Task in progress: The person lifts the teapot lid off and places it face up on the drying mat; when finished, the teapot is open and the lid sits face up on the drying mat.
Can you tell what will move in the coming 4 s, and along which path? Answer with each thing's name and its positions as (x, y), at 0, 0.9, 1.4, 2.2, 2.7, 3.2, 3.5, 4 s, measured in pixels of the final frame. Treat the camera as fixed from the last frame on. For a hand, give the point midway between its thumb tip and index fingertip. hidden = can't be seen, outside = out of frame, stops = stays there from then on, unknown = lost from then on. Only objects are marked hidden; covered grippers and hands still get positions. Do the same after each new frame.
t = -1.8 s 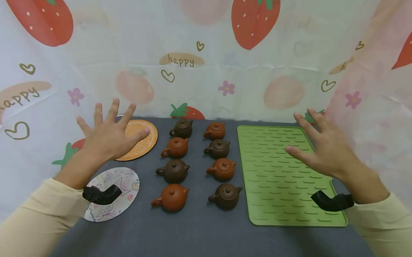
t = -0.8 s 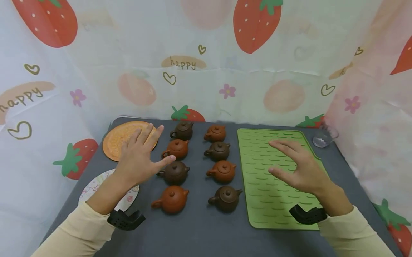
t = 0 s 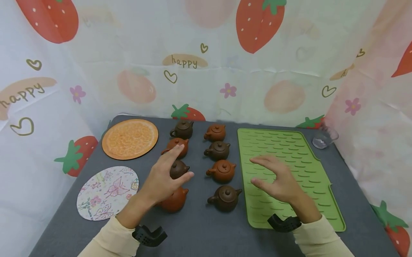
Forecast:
dark brown teapot lid: (226, 194) (226, 194) (226, 194) (225, 193) (226, 191) (229, 184) (235, 180) (247, 179)
left hand: (187, 158) (208, 178) (213, 186) (214, 192) stops
right hand: (246, 169) (231, 178) (226, 183) (221, 188) (224, 186) (229, 181) (234, 174) (244, 171)

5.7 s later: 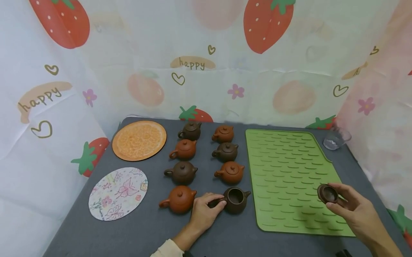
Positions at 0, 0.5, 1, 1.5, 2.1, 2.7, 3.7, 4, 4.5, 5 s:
dark brown teapot lid: (328, 193) (329, 204) (330, 211) (326, 213) stops
left hand: (223, 194) (223, 194) (223, 194) (222, 194) (223, 194) (224, 188) (180, 170) (167, 173) (161, 179) (165, 189)
right hand: (315, 188) (315, 196) (315, 203) (312, 206) (312, 204) (317, 192) (280, 176) (261, 175) (228, 173) (206, 175)

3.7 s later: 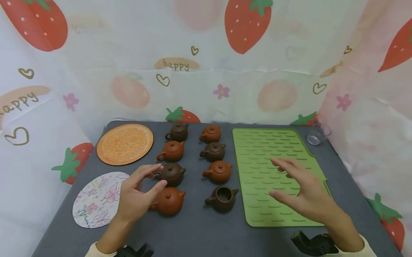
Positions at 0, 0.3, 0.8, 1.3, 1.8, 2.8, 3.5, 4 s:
left hand: (165, 171) (153, 175) (148, 182) (153, 191) (157, 197) stops
right hand: (264, 172) (244, 173) (214, 172) (192, 175) (179, 180) (166, 190) (166, 189) (170, 187)

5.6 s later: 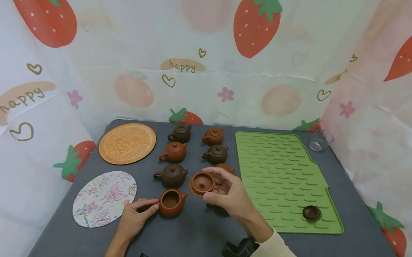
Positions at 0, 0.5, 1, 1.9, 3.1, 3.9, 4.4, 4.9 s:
larger red clay teapot lid: (202, 183) (234, 189) (253, 191) (280, 203) (283, 216) (283, 218) stops
left hand: (161, 197) (160, 197) (160, 197) (160, 198) (160, 197) (159, 196) (160, 174) (181, 155)
right hand: (201, 178) (231, 184) (248, 186) (272, 195) (272, 208) (275, 208) (282, 184) (265, 159)

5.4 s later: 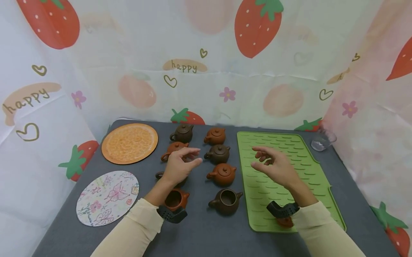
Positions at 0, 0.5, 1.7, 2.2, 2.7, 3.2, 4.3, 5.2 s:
smaller red clay teapot lid: (223, 171) (223, 171) (222, 170) (224, 167) (228, 163) (233, 157) (258, 154) (288, 166)
left hand: (199, 153) (209, 157) (212, 170) stops
right hand: (246, 154) (230, 155) (219, 167) (222, 163) (225, 157) (228, 151) (252, 153) (278, 163)

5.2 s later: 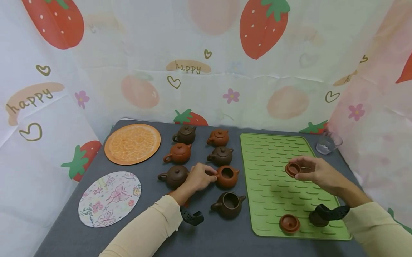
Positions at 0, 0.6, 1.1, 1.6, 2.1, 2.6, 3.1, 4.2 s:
smaller red clay teapot lid: (293, 170) (298, 184) (306, 192) (307, 193) (309, 199) stops
left hand: (215, 172) (215, 173) (214, 173) (215, 173) (215, 173) (215, 173) (215, 172) (198, 149)
right hand: (283, 167) (288, 180) (293, 188) (296, 190) (299, 196) (300, 197) (297, 194) (285, 165)

